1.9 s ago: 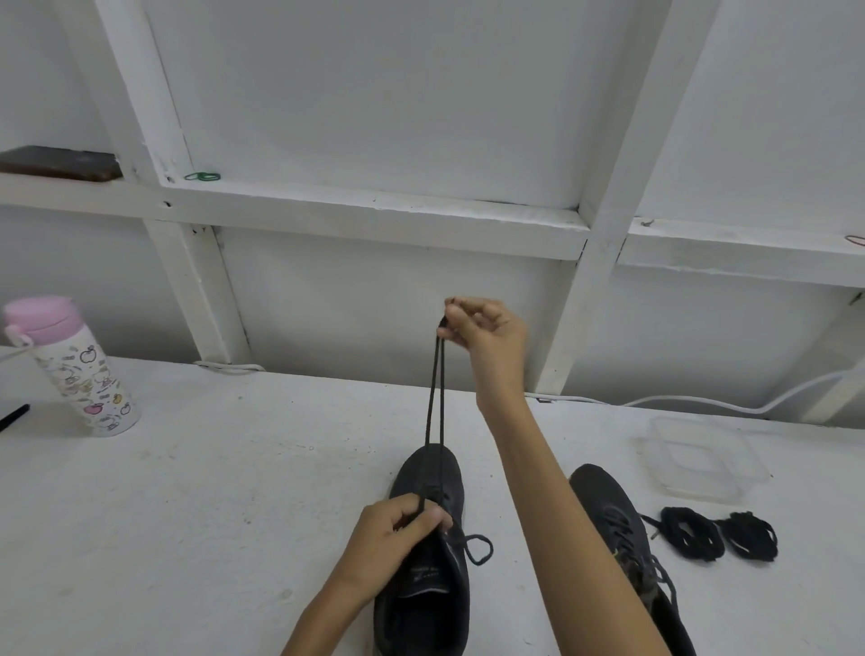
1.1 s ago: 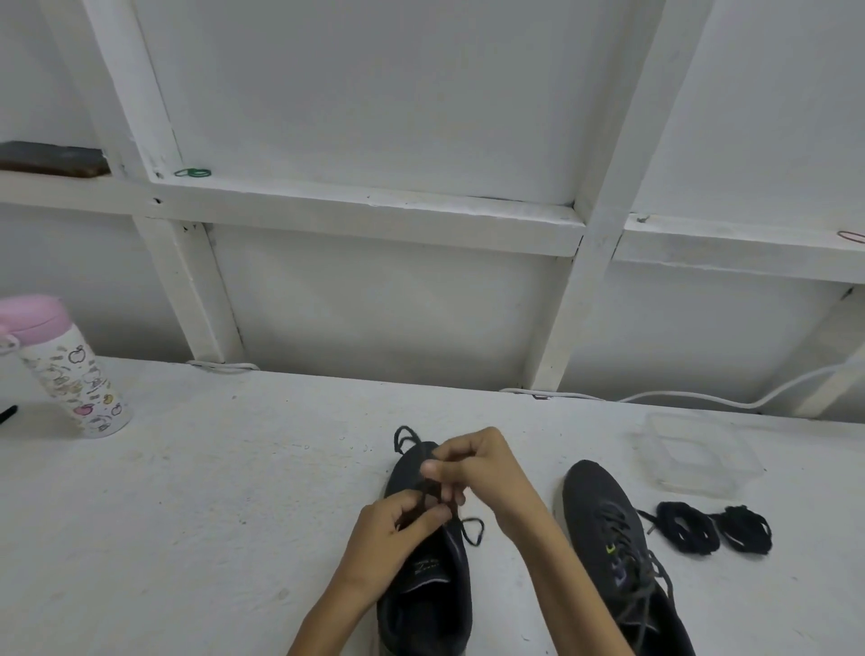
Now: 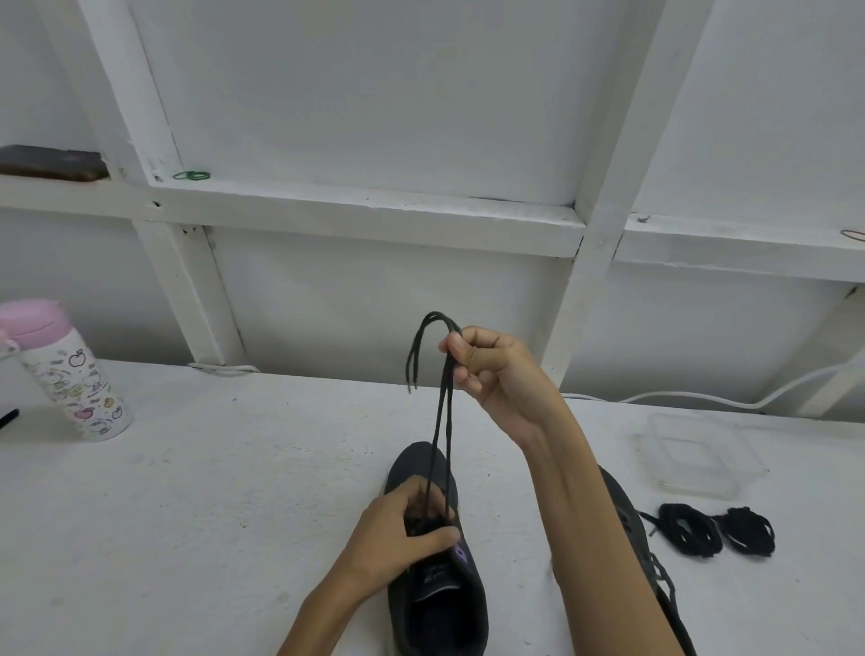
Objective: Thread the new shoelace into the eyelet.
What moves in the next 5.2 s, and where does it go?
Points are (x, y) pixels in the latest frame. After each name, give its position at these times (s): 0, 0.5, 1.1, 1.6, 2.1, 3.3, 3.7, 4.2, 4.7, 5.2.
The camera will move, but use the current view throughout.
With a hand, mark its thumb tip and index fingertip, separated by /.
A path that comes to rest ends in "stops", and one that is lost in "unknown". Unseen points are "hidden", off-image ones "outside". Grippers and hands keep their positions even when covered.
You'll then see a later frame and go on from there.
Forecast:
dark shoelace: (443, 399) (450, 443) (429, 530) (430, 524) (430, 518) (432, 516) (431, 515) (431, 515) (425, 514) (422, 528)
left hand: (461, 532)/(447, 513) (408, 443)/(420, 422) (317, 497)/(310, 482) (367, 465)/(377, 462) (396, 498)/(400, 500) (429, 568)/(429, 550) (445, 572)/(432, 543) (446, 570)/(444, 553) (445, 574)/(442, 563) (408, 538)/(405, 540)
right hand: (443, 342)/(449, 351) (463, 390)/(462, 354) (505, 464)/(519, 456) (503, 437)/(493, 438) (451, 504)/(436, 493) (467, 560)/(457, 534) (463, 547)/(455, 530) (465, 545)/(454, 530) (459, 537)/(436, 522) (425, 563)/(425, 563)

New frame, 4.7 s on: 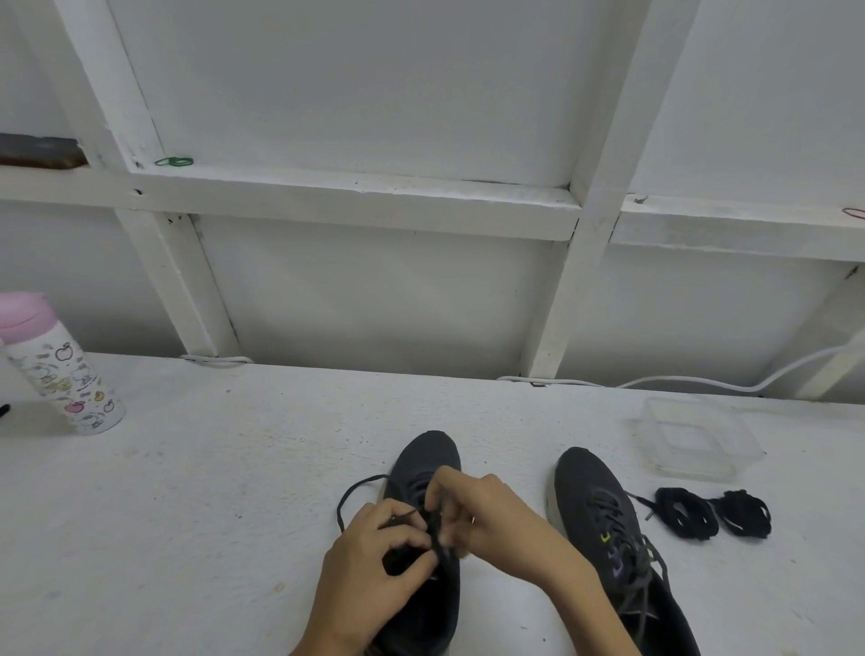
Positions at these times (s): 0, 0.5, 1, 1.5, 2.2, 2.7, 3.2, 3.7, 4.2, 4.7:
dark shoelace: (419, 503) (416, 516) (412, 508) (409, 523) (408, 526) (411, 520) (418, 524) (418, 509) (415, 512) (430, 468)
left hand: (439, 562)/(436, 551) (403, 527)/(399, 529) (375, 518)/(386, 520) (388, 531)/(393, 538) (392, 535)/(399, 541) (402, 542)/(407, 528) (401, 543)/(412, 522) (418, 516)/(425, 513) (432, 539)/(434, 474) (456, 551)/(450, 537)
right hand: (453, 525)/(430, 510) (419, 551)/(419, 551) (413, 532)/(419, 542) (391, 544)/(404, 540) (396, 555)/(402, 543) (400, 546)/(403, 542) (427, 540)/(433, 547) (421, 528)/(418, 517) (415, 519)/(414, 515) (434, 397)/(434, 393)

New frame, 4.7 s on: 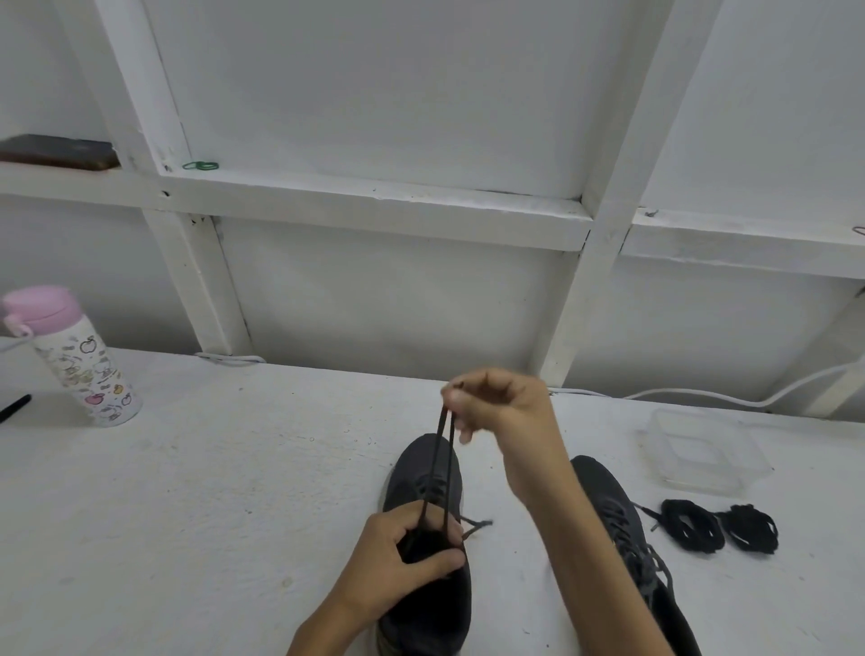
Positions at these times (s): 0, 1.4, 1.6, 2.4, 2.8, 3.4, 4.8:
dark shoelace: (441, 467) (418, 485) (409, 513) (433, 525) (431, 534) (430, 531) (434, 516)
left hand: (463, 551)/(457, 537) (424, 507)/(431, 495) (401, 507)/(394, 499) (411, 534)/(414, 540) (418, 586)/(419, 583) (408, 518)/(390, 567) (429, 504)/(423, 501)
right hand: (446, 398)/(447, 394) (428, 396)/(431, 388) (419, 523)/(424, 501) (471, 538)/(475, 537) (444, 612)/(459, 622) (456, 520)/(458, 556) (438, 498)/(444, 507)

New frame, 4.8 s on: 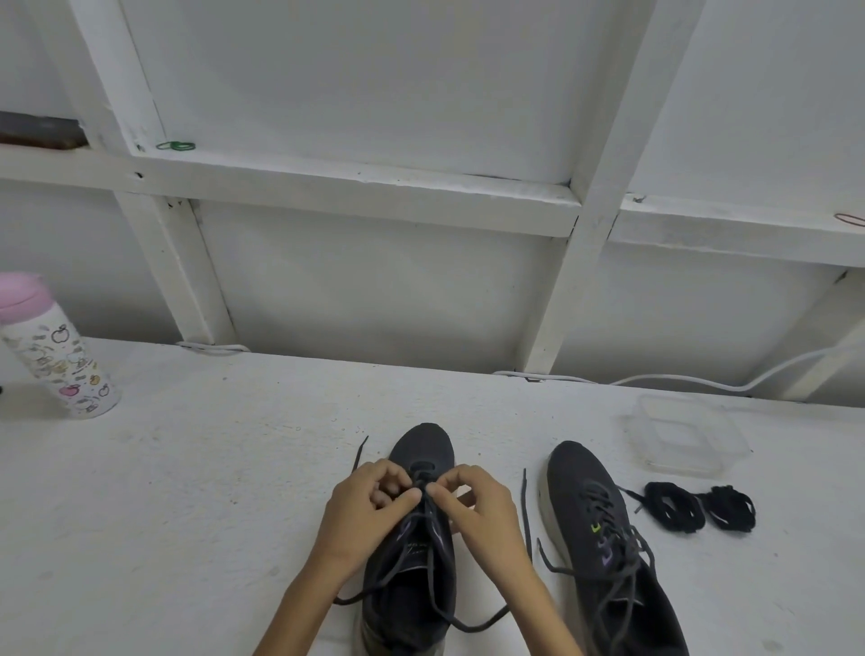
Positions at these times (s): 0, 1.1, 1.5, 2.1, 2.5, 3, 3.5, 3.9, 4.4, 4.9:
left hand: (417, 491)/(410, 488) (404, 485)/(402, 506) (402, 482)/(398, 487) (397, 495)/(400, 509) (409, 493)/(407, 506) (405, 484)/(407, 501) (397, 488)/(389, 496) (417, 514)/(416, 514) (406, 512)/(404, 529) (413, 503)/(400, 520)
right hand: (426, 485)/(432, 494) (446, 487)/(447, 506) (445, 484)/(446, 502) (443, 497)/(443, 507) (421, 492)/(435, 504) (424, 491)/(437, 506) (442, 495)/(448, 501) (428, 516)/(429, 506) (434, 511)/(435, 522) (427, 505)/(438, 520)

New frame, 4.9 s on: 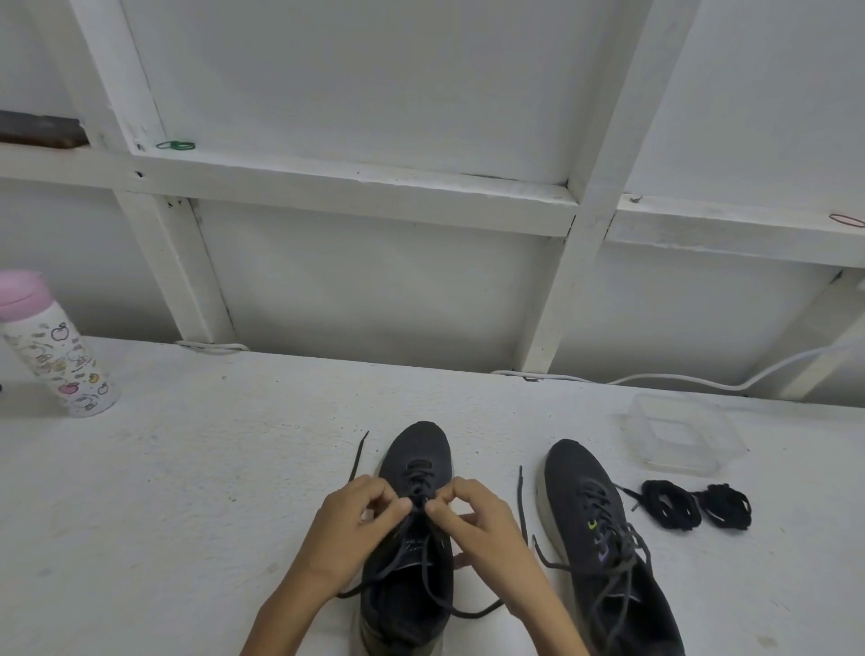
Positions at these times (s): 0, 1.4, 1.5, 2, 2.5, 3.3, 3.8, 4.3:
dark shoelace: (418, 510) (414, 497) (418, 480) (421, 462) (420, 427) (431, 405) (427, 390) (427, 387)
left hand: (410, 500)/(398, 517) (401, 483)/(404, 482) (415, 458)/(424, 457) (452, 528)/(444, 478) (450, 537)/(443, 499) (412, 388)/(433, 393) (433, 332)/(436, 365) (414, 359)/(419, 374)
right hand: (425, 501)/(435, 517) (403, 525)/(411, 496) (394, 497)/(410, 506) (412, 435)/(427, 444) (410, 391)/(423, 402) (441, 353)/(442, 343) (440, 317)/(453, 302) (425, 359)/(425, 351)

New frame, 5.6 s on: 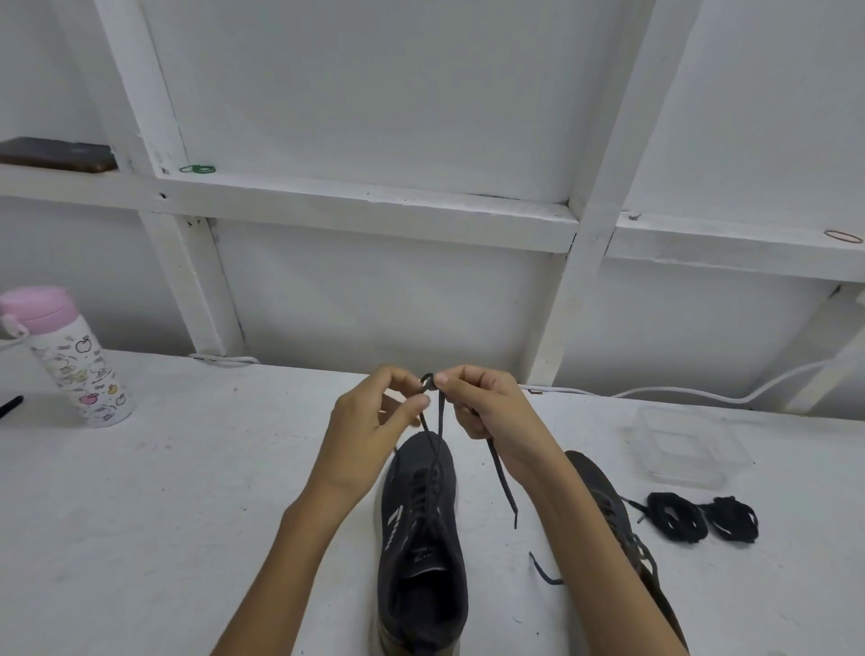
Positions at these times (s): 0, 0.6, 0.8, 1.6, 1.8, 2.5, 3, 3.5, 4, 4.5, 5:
dark shoelace: (434, 406) (426, 496) (424, 517) (427, 525) (426, 527) (425, 528) (427, 498) (426, 489) (422, 486) (415, 504) (433, 495)
left hand: (427, 394)/(422, 392) (286, 444)/(291, 446) (298, 495)/(299, 493) (399, 525)/(392, 542) (390, 523)/(383, 541) (363, 487)/(364, 527) (410, 447)/(432, 472) (409, 446)/(436, 445) (410, 469)/(427, 440) (423, 487)/(420, 478) (434, 504)/(442, 490)
right hand: (435, 377)/(431, 390) (559, 486)/(534, 472) (543, 492)/(530, 478) (463, 520)/(465, 531) (474, 521)/(473, 535) (483, 527)/(480, 546) (456, 458)/(441, 475) (443, 467)/(428, 450) (432, 491)/(442, 470) (422, 504)/(419, 467) (441, 486)/(439, 481)

